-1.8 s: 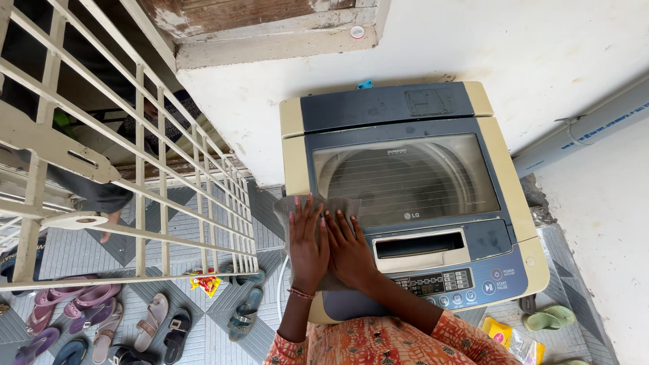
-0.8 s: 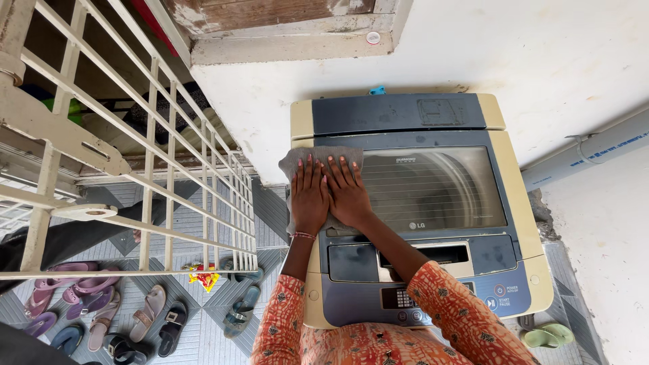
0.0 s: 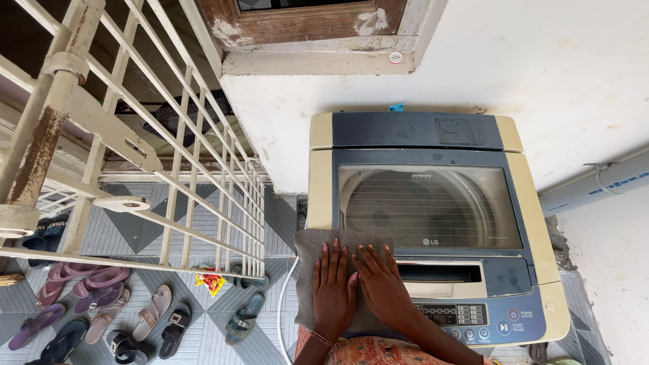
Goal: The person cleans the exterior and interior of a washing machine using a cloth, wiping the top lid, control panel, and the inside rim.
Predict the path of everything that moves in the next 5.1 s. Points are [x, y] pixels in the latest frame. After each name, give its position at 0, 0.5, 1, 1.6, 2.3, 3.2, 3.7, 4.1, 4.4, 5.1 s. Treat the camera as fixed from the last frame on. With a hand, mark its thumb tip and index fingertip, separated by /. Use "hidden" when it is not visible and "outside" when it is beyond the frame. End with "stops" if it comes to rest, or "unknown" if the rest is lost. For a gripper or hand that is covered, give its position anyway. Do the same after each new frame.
grey cleaning cloth: [345, 276] [343, 270] [344, 248] [345, 172] [362, 127] [493, 134] [487, 126] [419, 128] [344, 138] [400, 144]
left hand: [351, 273]/[341, 248] [333, 264]/[326, 239] [340, 261]/[329, 238] [352, 220]/[331, 199] [355, 217]/[340, 197] [355, 216]/[341, 198] [354, 215]/[338, 197] [355, 217]/[339, 198] [355, 216]/[341, 199] [355, 220]/[350, 221]
right hand: [361, 278]/[356, 256] [340, 269]/[343, 239] [337, 250]/[344, 221] [322, 174]/[327, 148] [350, 122]/[355, 106] [499, 128]/[514, 116] [484, 113]/[493, 109] [407, 118]/[416, 110] [330, 135]/[328, 117] [391, 145]/[387, 125]

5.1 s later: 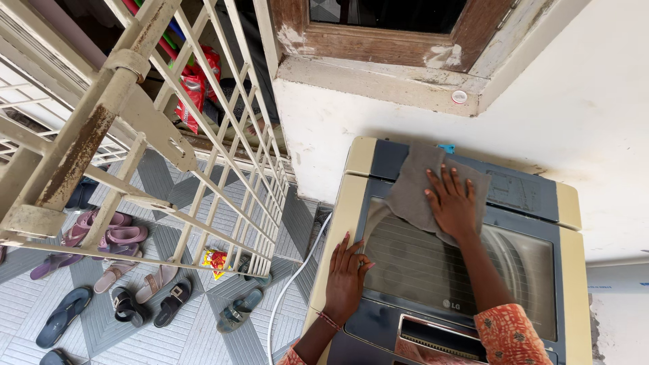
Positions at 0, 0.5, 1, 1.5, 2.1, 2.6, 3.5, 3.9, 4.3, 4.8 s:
grey cleaning cloth: [438, 195] [542, 244] [541, 263] [544, 268] [545, 315] [547, 347] [359, 305] [344, 335] [362, 353] outside
left hand: [371, 265]/[366, 264] [375, 264]/[370, 255] [368, 263]/[369, 254] [369, 265]/[369, 256] [370, 267]/[370, 258] [370, 267]/[370, 258] [367, 290]/[371, 277] [350, 326]/[346, 297] outside/[369, 329] outside/[410, 334]
right hand: [428, 193]/[430, 171] [543, 245]/[555, 222] [540, 263]/[549, 242] [541, 268]/[550, 246] [540, 319]/[551, 295] [544, 340]/[555, 326] [347, 314]/[353, 283] [331, 346]/[334, 308] outside/[352, 341] outside/[457, 348]

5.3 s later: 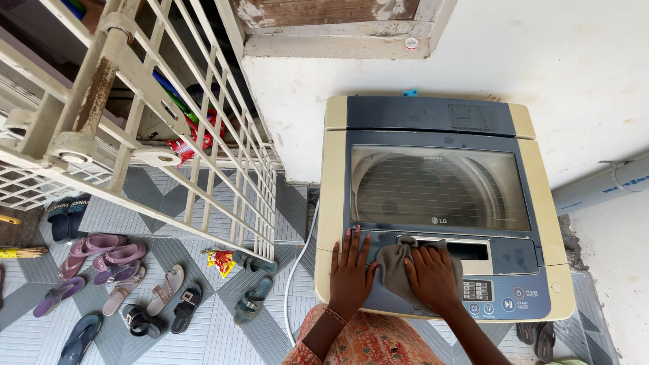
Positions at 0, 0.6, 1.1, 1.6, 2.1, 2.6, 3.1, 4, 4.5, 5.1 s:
grey cleaning cloth: [418, 272] [383, 281] [362, 215] [348, 235] [335, 274] [414, 293] [536, 278] [519, 216] [407, 236] [355, 236]
left hand: [376, 261]/[367, 235] [354, 267]/[345, 239] [341, 263]/[326, 243] [336, 268]/[324, 244] [322, 258]/[314, 240] [361, 245]/[353, 221] [361, 245]/[353, 221] [363, 245]/[355, 220] [358, 246]/[349, 222] [325, 245]/[314, 225]
right hand: [408, 260]/[415, 252] [368, 288]/[371, 260] [350, 221]/[355, 194] [331, 248]/[327, 220] [325, 310]/[313, 291] [410, 326]/[395, 301] [515, 295]/[522, 267] [507, 220]/[514, 203] [391, 241]/[399, 217] [339, 250]/[340, 223]

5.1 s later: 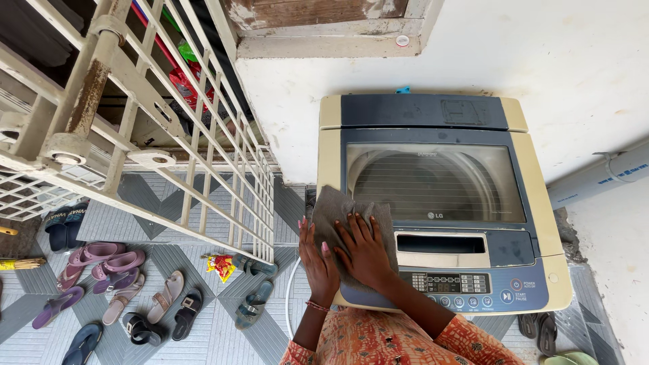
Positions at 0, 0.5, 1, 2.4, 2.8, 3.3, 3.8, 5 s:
grey cleaning cloth: [353, 233] [350, 199] [348, 146] [405, 107] [453, 106] [488, 109] [495, 115] [507, 161]
left hand: [323, 243]/[312, 224] [322, 239]/[310, 222] [349, 204]/[339, 189] [354, 176]/[338, 160] stops
right hand: [337, 248]/[338, 221] [332, 209]/[338, 181] [325, 154]/[328, 129] [395, 104]/[393, 88] [439, 101]/[441, 87] [481, 93]/[492, 83] [493, 112]/[500, 95] [500, 159]/[508, 142]

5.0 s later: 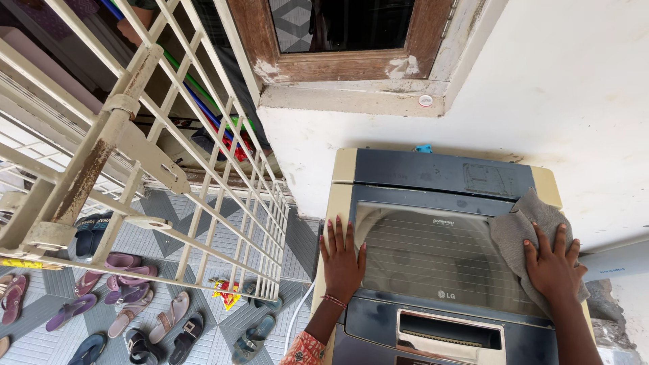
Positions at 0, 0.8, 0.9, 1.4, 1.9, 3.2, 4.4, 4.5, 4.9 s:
grey cleaning cloth: [535, 245] [556, 327] [558, 335] outside outside [530, 330] [383, 284] [382, 268] [383, 230]
right hand: [527, 243]/[538, 224] [547, 329]/[552, 304] [549, 336]/[555, 311] outside/[563, 364] outside [514, 327]/[523, 303] [347, 294]/[354, 263] [349, 277]/[356, 246] [359, 232]/[360, 206]

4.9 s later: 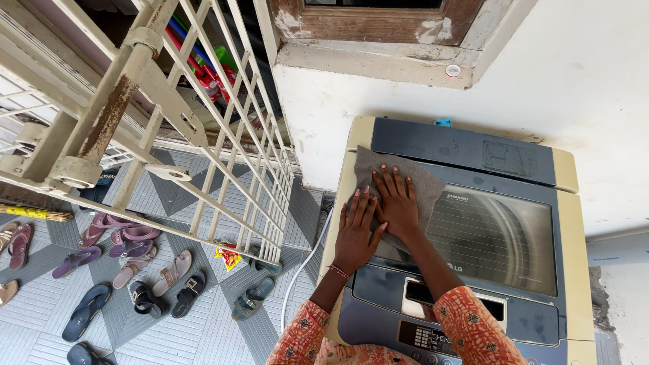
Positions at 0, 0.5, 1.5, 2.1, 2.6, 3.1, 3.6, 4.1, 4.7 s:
grey cleaning cloth: [398, 199] [471, 211] [541, 267] [486, 293] [384, 282] [370, 231] [374, 182] [375, 184] [454, 205]
left hand: [383, 224]/[372, 197] [385, 227]/[378, 202] [384, 228]/[379, 206] [390, 234]/[391, 217] [396, 281]/[391, 252] [379, 230]/[370, 203] [381, 179]/[371, 154] [381, 179]/[373, 157] [464, 203]/[450, 179]
right hand: [373, 199]/[376, 173] [449, 208]/[453, 187] [528, 262]/[544, 242] [460, 291]/[475, 267] [399, 284]/[402, 260] [360, 228]/[372, 205] [373, 176]/[376, 156] [383, 180]/[381, 167] [470, 206]/[463, 192]

